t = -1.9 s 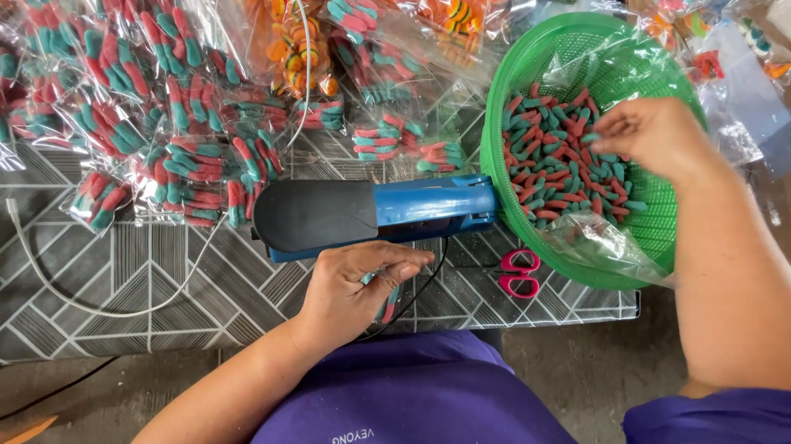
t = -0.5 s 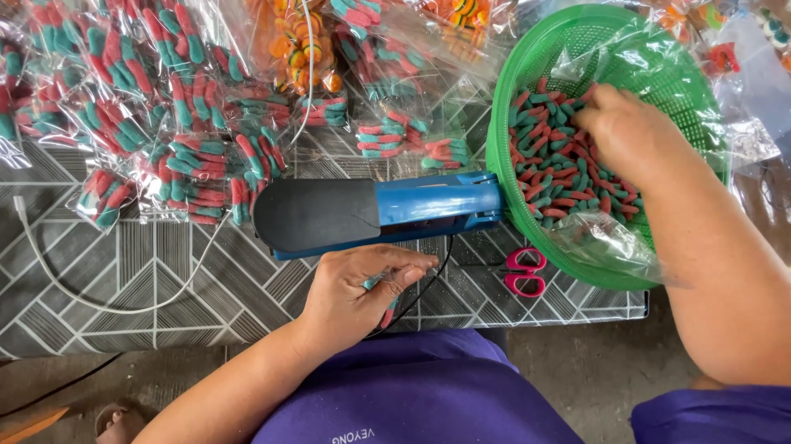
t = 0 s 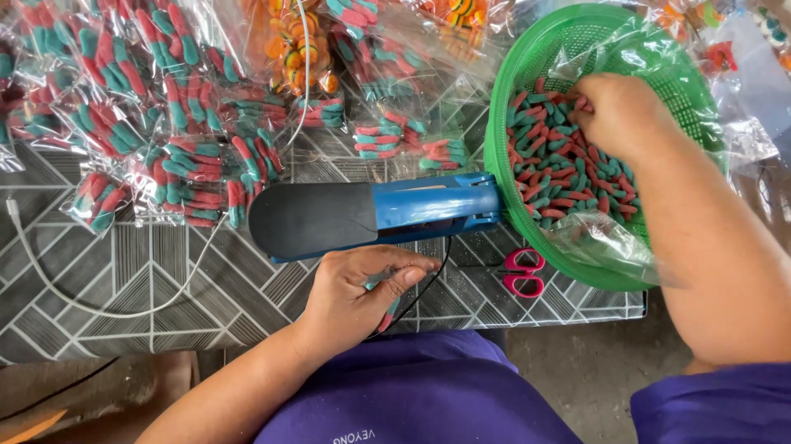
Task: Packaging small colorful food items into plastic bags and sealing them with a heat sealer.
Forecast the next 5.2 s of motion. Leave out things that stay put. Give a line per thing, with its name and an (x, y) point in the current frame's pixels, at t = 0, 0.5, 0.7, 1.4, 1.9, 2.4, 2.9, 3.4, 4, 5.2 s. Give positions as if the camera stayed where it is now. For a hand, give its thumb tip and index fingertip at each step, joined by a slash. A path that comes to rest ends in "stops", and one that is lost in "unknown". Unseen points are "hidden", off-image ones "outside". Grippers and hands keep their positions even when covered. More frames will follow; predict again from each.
small clear plastic candy bag: (391, 292) (393, 292) (393, 292) (392, 290) (398, 293) (402, 297) (408, 300) (427, 281) (421, 283) (435, 276)
small bunch of pink and teal gummies: hidden hidden hidden (560, 107) (578, 131) (500, 308) (511, 276) (491, 249) (492, 248) (484, 262)
left hand: (420, 270)/(433, 266) (422, 267)/(435, 263) (424, 268)/(436, 264) (422, 268)/(433, 263) (429, 270)/(441, 263) (428, 278)/(444, 272) (440, 287)/(449, 276) (456, 288)/(454, 257) (456, 293)/(457, 260) (455, 279)/(461, 259)
right hand: (573, 119)/(573, 97) (595, 121)/(586, 104) (582, 131)/(576, 123) (549, 108)/(553, 98) (591, 128)/(584, 111) (514, 315)/(497, 293) (525, 284)/(512, 245) (500, 253)/(484, 220) (503, 251)/(488, 222) (492, 262)/(470, 243)

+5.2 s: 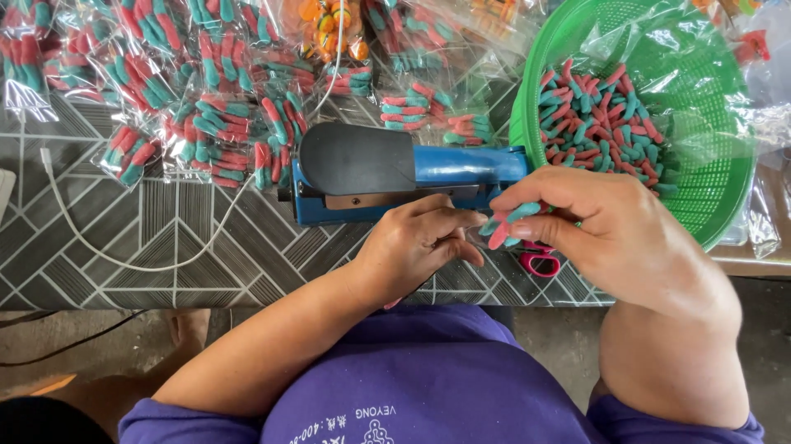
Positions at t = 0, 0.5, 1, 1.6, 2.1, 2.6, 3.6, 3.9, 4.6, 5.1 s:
small bunch of pink and teal gummies: (508, 224) (495, 220) (503, 221) (505, 222) (510, 221) (496, 229) (482, 223) (484, 226) (482, 224) (477, 232)
left hand: (474, 246)/(482, 224) (475, 260)/(476, 230) (479, 272)/(485, 232) (480, 266)/(492, 223) (480, 259)/(485, 210) (481, 259)/(488, 217) (483, 237)/(487, 214) (492, 259)/(491, 203) (492, 248)/(491, 195) (496, 255)/(495, 185)
right hand: (516, 224)/(495, 206) (503, 223)/(489, 203) (507, 224)/(502, 198) (506, 223)/(502, 205) (505, 227)/(512, 218) (505, 236)/(484, 220) (512, 219)/(509, 209) (505, 228)/(503, 203) (504, 230)/(505, 216) (505, 235)/(493, 219)

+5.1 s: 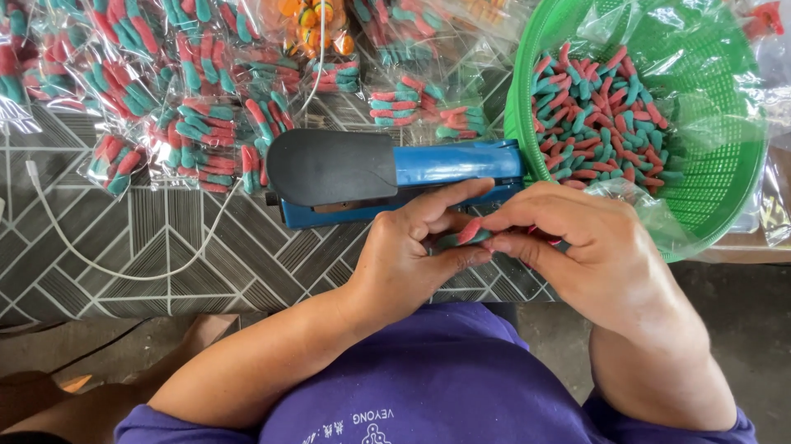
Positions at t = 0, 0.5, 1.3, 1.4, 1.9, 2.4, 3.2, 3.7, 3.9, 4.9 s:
small clear plastic candy bag: (456, 239) (453, 248) (469, 238) (469, 238) (464, 243) (449, 249) (468, 253) (469, 251) (468, 251) (458, 251)
small bunch of pink and teal gummies: (470, 233) (464, 245) (490, 231) (490, 231) (476, 238) (463, 244) (475, 246) (478, 242) (475, 241) (462, 245)
left hand: (491, 256)/(488, 183) (491, 261)/(487, 183) (483, 253)/(485, 227) (483, 255)/(486, 226) (493, 254)/(498, 228) (483, 269)/(493, 222) (479, 285)/(491, 230) (481, 249)/(498, 232) (483, 248)/(498, 233) (476, 259)/(495, 247)
right hand: (499, 236)/(485, 220) (491, 239)/(471, 234) (531, 224)/(519, 200) (519, 236)/(519, 210) (480, 235)/(492, 229) (489, 239)/(488, 242) (496, 241)/(505, 239) (491, 234)/(490, 226) (493, 233)/(488, 227) (482, 251)/(467, 231)

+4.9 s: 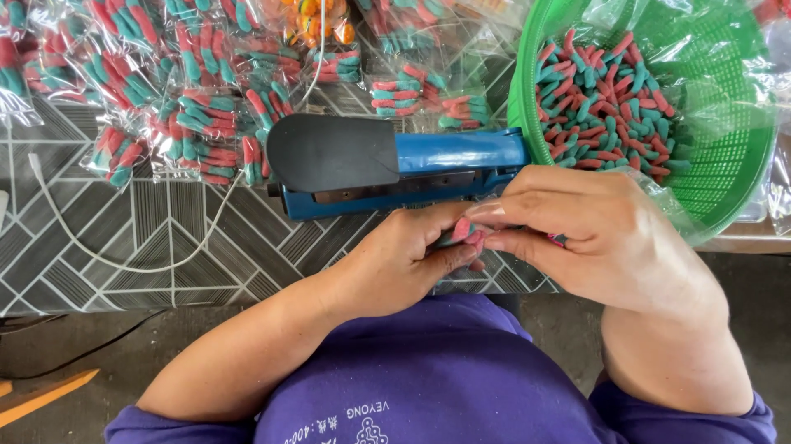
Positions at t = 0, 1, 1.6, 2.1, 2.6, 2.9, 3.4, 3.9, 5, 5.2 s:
small clear plastic candy bag: (461, 239) (408, 246) (392, 258) (395, 255) (406, 249) (407, 244) (411, 251) (407, 244) (390, 255) (393, 250)
small bunch of pink and teal gummies: (465, 233) (406, 216) (396, 216) (387, 216) (404, 216) (401, 213) (405, 219) (401, 213) (382, 221) (386, 211)
left hand: (480, 248)/(498, 236) (415, 220)/(425, 222) (404, 221)/(407, 236) (418, 226)/(403, 248) (409, 225)/(425, 229) (407, 224)/(422, 223) (409, 234)/(418, 228) (402, 230)/(412, 223) (417, 225)/(409, 242) (417, 225)/(407, 244)
right hand: (485, 239)/(470, 219) (466, 236)/(420, 237) (384, 283)/(376, 211) (362, 264)/(372, 183) (548, 327)/(532, 306) (477, 301)/(483, 274) (519, 319)/(515, 303) (504, 342)/(512, 315) (375, 299)/(361, 186) (371, 266)/(372, 164)

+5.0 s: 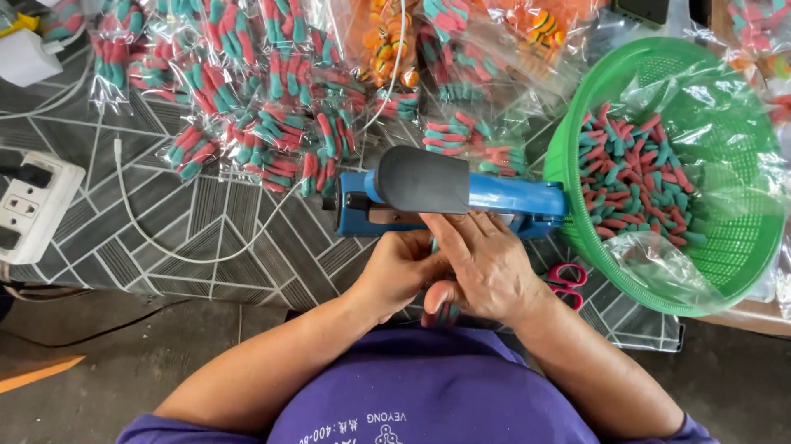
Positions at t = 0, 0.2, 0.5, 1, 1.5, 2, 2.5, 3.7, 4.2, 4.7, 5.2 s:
small bunch of pink and teal gummies: (435, 244) (440, 236) (434, 244) (449, 237) (445, 239) stops
blue heat sealer with black-tipped lever: (463, 195) (463, 195) (463, 195) (463, 195) (424, 204) (422, 202) (426, 201) (432, 201) (465, 197) stops
left hand: (465, 254)/(454, 268) (464, 254)/(452, 270) (466, 252)/(453, 274) (454, 257)/(453, 262) (454, 255)/(455, 266) (458, 265)/(461, 265) (458, 275)/(458, 268) (460, 253)/(461, 261) stops
right hand: (422, 316)/(424, 209) (422, 285)/(437, 191) (420, 317)/(430, 220) (486, 348)/(469, 259) (391, 157)/(376, 79) (372, 155)/(379, 102) (367, 150)/(384, 127) (380, 143)/(386, 122) (500, 271)/(477, 242) (469, 247)/(441, 206) (506, 247)/(479, 210)

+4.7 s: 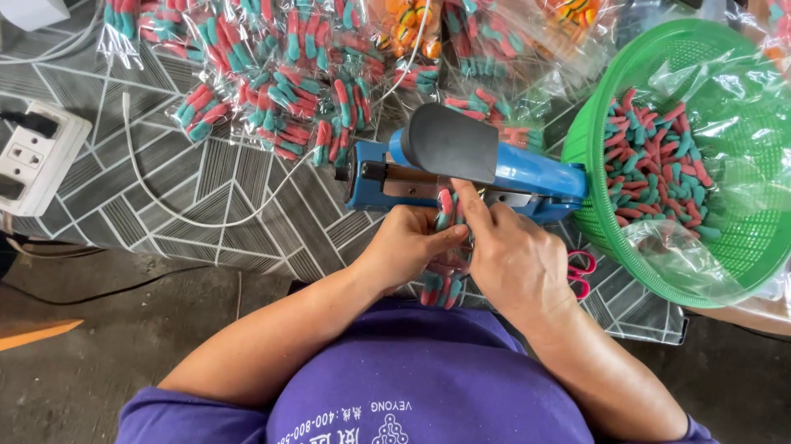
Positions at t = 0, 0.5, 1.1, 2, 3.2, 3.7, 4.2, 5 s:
small clear plastic candy bag: (446, 250) (451, 248) (450, 248) (456, 253) (504, 266) (511, 265) (513, 262) (526, 264)
small bunch of pink and teal gummies: (449, 211) (455, 212) (454, 212) (463, 238) (508, 250) (519, 251) (522, 249) (528, 261)
pink-handled scissors: (577, 274) (577, 274) (577, 274) (565, 268) (539, 333) (536, 327) (532, 321) (526, 316)
left hand: (472, 229)/(459, 248) (478, 227)/(466, 249) (476, 229)/(468, 248) (463, 262)/(465, 249) (487, 305)/(532, 253) (488, 308)/(546, 253) (492, 309)/(549, 251) (495, 305)/(553, 263)
right hand: (483, 219)/(457, 175) (519, 222)/(495, 183) (511, 222)/(487, 181) (576, 284)/(577, 265) (530, 374)/(517, 317) (528, 368)/(516, 316) (523, 359)/(518, 320) (511, 353)/(529, 332)

